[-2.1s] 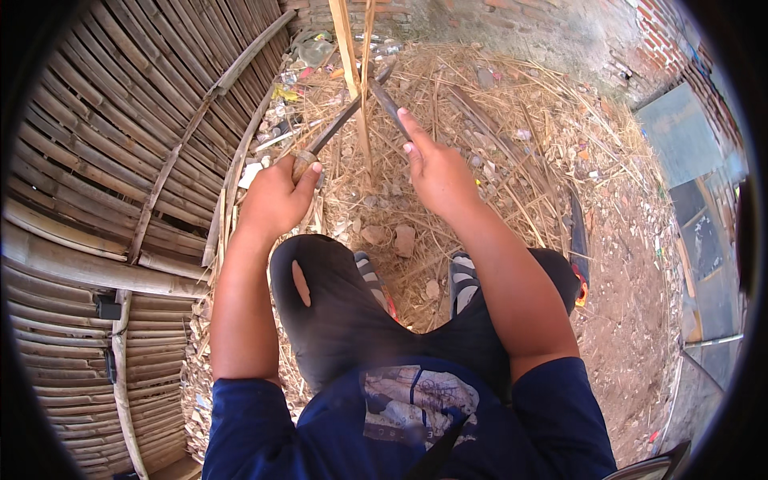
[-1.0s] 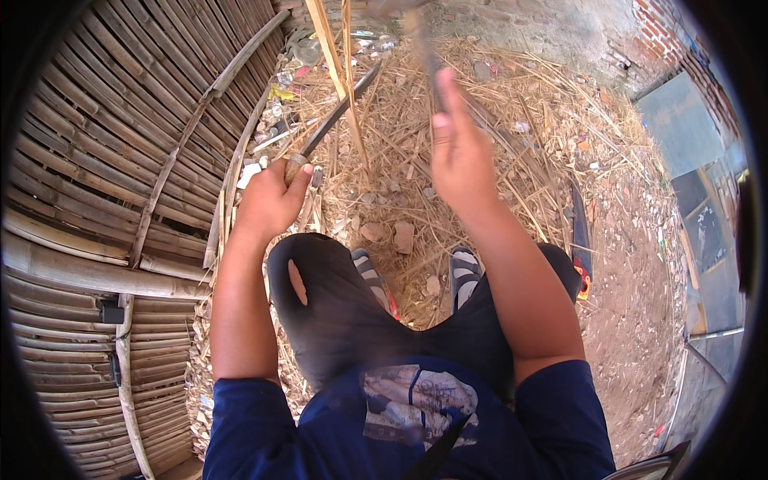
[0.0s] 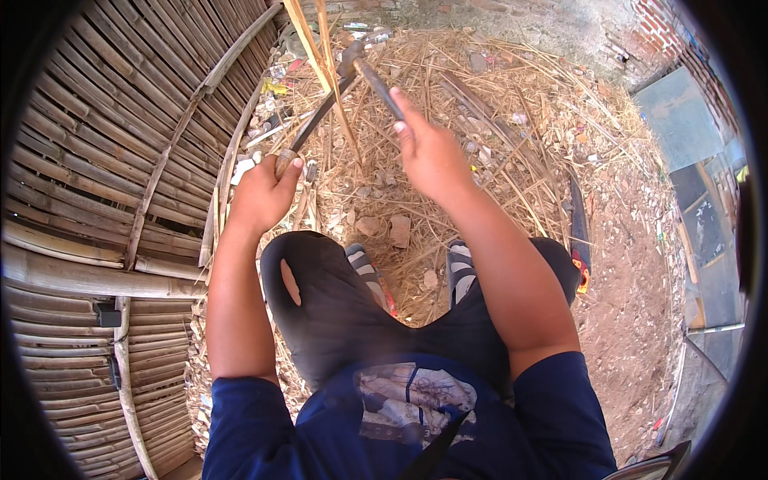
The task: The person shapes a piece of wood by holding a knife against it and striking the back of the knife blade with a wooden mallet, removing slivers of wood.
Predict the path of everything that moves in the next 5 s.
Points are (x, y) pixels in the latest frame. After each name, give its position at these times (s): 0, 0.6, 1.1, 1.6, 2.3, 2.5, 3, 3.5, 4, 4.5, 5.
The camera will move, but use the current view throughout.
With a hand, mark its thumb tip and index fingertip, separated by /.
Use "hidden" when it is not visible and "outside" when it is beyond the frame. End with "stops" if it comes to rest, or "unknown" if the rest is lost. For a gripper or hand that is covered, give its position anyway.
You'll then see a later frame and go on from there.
long knife with wooden handle: (313, 124) (309, 125) (315, 127) (324, 127) (329, 129) (327, 128) (330, 130) (338, 130) (327, 108) (317, 114) (332, 116)
dark-handled hammer: (376, 84) (375, 89) (384, 84) (441, 42) (454, 47) (386, 100) (427, 58) (398, 95) (424, 60) (383, 84) (394, 95)
left hand: (299, 161)/(279, 177) (298, 163)/(279, 180) (303, 165)/(284, 179) (313, 167)/(291, 184) (317, 167)/(293, 184) (313, 166)/(290, 182) (317, 167)/(295, 183) (324, 167)/(302, 178) (314, 152)/(292, 146) (307, 157)/(286, 154) (317, 159)/(296, 153)
right hand: (400, 126)/(402, 88) (401, 130)/(401, 95) (405, 115)/(414, 91) (435, 88)/(437, 60) (444, 94)/(459, 57) (408, 135)/(414, 101) (422, 116)/(434, 82) (413, 132)/(420, 106) (445, 99)/(448, 85) (405, 112)/(410, 102) (413, 124)/(420, 110)

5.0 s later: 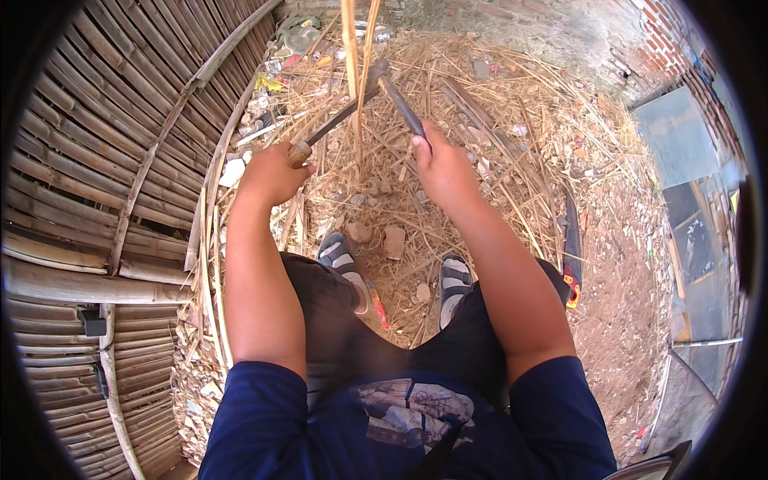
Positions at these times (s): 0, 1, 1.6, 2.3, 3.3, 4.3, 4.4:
long knife with wooden handle: (331, 122) (320, 128) (321, 134) (323, 132) (324, 135) (327, 141) (326, 143)
dark-handled hammer: (401, 104) (431, 66) (406, 75) (440, 56) (395, 89) (382, 121) (382, 119)
left hand: (313, 169)/(291, 161) (300, 179)/(279, 165) (300, 180)/(281, 173) (305, 179)/(284, 173) (309, 179)/(289, 175) (317, 179)/(295, 177) (316, 181)/(294, 179)
right hand: (420, 138)/(427, 123) (434, 115)/(440, 99) (419, 120)/(424, 106) (431, 111)/(438, 96) (415, 124)/(420, 120) (399, 150)/(408, 149) (401, 143)/(409, 145)

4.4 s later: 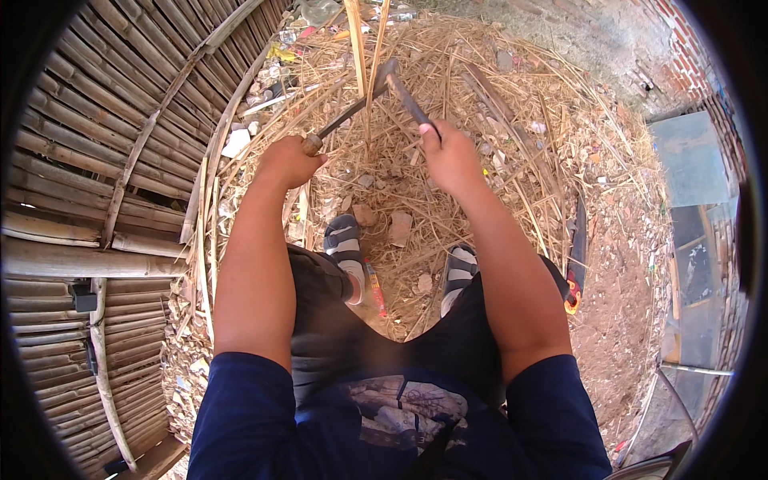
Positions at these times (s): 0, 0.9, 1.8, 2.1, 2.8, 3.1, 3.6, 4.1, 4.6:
long knife with wooden handle: (341, 119) (349, 118) (351, 130) (348, 134) (346, 135) (352, 132) (366, 146) (398, 162) (397, 153)
dark-handled hammer: (407, 100) (440, 73) (403, 110) (398, 124) (406, 134) (446, 179) (459, 177) stops
long bamboo slat: (359, 65) (359, 65) (359, 65) (359, 65) (359, 65) (359, 65) (374, 72) (429, 55) (394, 68)
left hand: (326, 159)/(303, 155) (334, 159)/(310, 155) (335, 167)/(315, 161) (337, 170)/(317, 162) (334, 173)/(312, 171) (343, 168)/(318, 179) (372, 152)/(370, 172) (403, 139)/(386, 162) (327, 49)/(297, 25)
right hand: (423, 128)/(431, 131) (433, 113)/(437, 114) (412, 132)/(418, 132) (410, 148)/(415, 150) (414, 158)/(422, 160) (451, 190)/(460, 197) (390, 165)/(394, 172) (383, 171)/(388, 165) (409, 170)/(418, 155)

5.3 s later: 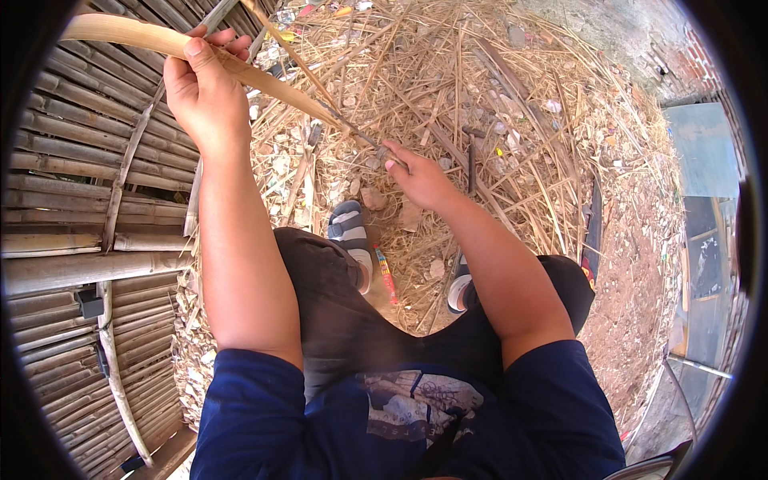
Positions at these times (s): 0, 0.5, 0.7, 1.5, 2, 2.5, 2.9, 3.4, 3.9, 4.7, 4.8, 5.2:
long knife with wooden handle: (364, 136) (358, 131) (366, 142) (364, 145) (366, 144) (375, 145) (383, 163) (379, 152) (379, 152) (384, 126) (362, 120) (353, 145)
long bamboo slat: (234, 66) (224, 65) (227, 70) (214, 79) (204, 77) (210, 81) (209, 80) (196, 89) (194, 88) (199, 94) (199, 104) (198, 108)
left hand: (195, 40)/(207, 32) (192, 42)/(202, 34) (192, 46)/(204, 39) (169, 61)/(179, 54) (171, 60)/(183, 54) (167, 61)/(180, 54) (170, 62)/(182, 57) (161, 75)/(172, 69) (163, 73)/(176, 65) unknown
right hand: (388, 165)/(389, 144) (380, 154)/(386, 144) (390, 173)/(399, 163) (388, 177)/(397, 167) (390, 172)/(401, 169) (398, 165)/(397, 175) (398, 182)/(407, 172) (398, 164)/(399, 174) (399, 167)/(403, 179) (405, 162)/(410, 165) (391, 161)/(402, 155) (370, 179)/(386, 177)

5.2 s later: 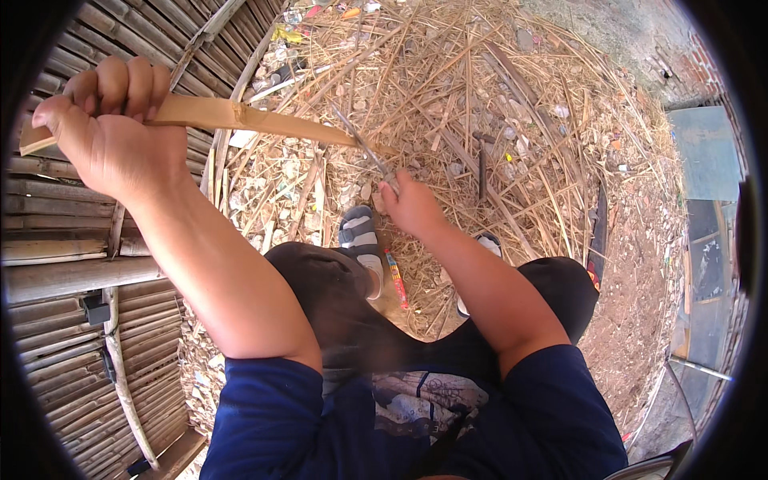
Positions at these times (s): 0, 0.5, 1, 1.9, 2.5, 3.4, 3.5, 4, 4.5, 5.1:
long knife with wooden handle: (367, 151) (390, 165) (350, 116) (398, 170) (396, 171) (393, 139) (380, 113) (409, 175) (400, 181) (378, 143)
long bamboo slat: (210, 113) (212, 116) (217, 114) (207, 116) (203, 120) (203, 126) (203, 129) (203, 128) (204, 139) (206, 141)
right hand: (384, 185)/(400, 183) (403, 196)/(417, 193) (383, 176)/(397, 170) (406, 197)/(420, 199) (407, 200)/(419, 205) (406, 171)/(411, 185) (396, 170)/(406, 177) (418, 197)/(424, 211) (407, 208)/(422, 205) (390, 179)/(404, 185)

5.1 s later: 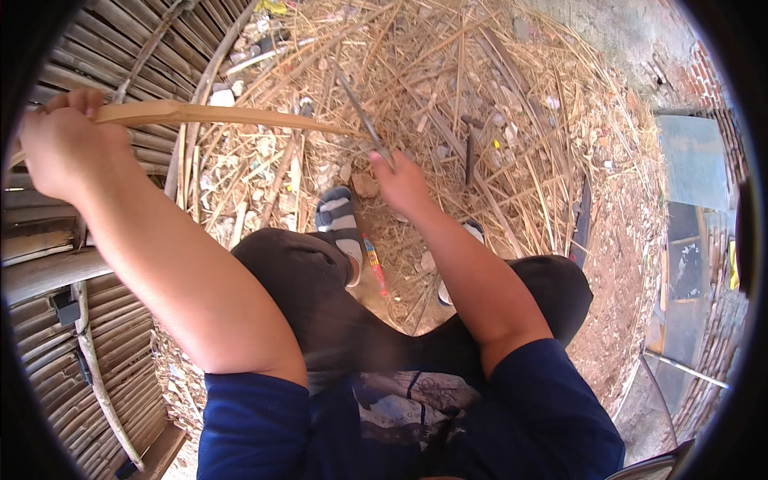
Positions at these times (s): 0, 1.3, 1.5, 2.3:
long knife with wooden handle: (365, 121) (404, 160) (400, 140) (351, 137)
long bamboo slat: (174, 113) (182, 112) (185, 106) (188, 104)
right hand: (376, 161)/(390, 168) (413, 182)/(409, 200) (411, 166)/(411, 183) (373, 184)/(383, 186)

